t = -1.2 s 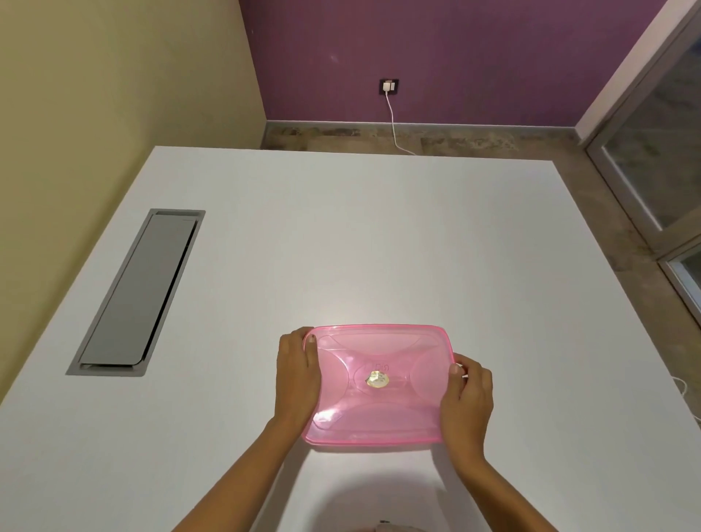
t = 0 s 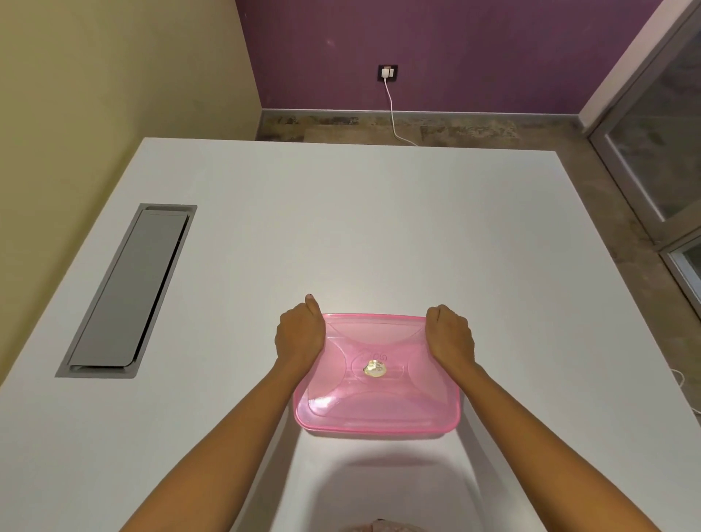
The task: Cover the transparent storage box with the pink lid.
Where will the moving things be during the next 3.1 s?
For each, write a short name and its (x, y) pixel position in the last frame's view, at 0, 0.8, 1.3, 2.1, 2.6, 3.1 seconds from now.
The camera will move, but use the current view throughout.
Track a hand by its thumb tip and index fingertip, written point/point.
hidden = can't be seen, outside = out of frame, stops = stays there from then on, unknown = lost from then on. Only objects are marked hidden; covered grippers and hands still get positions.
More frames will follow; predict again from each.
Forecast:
left hand: (308, 298)/(307, 316) (309, 301)/(312, 326) (289, 348)/(299, 368) (282, 360)/(301, 377) (282, 355)/(300, 374) (285, 351)/(295, 367)
right hand: (439, 312)/(435, 330) (443, 309)/(438, 327) (448, 348)/(450, 361) (449, 345)/(452, 359) (450, 346)/(456, 360) (451, 348)/(456, 355)

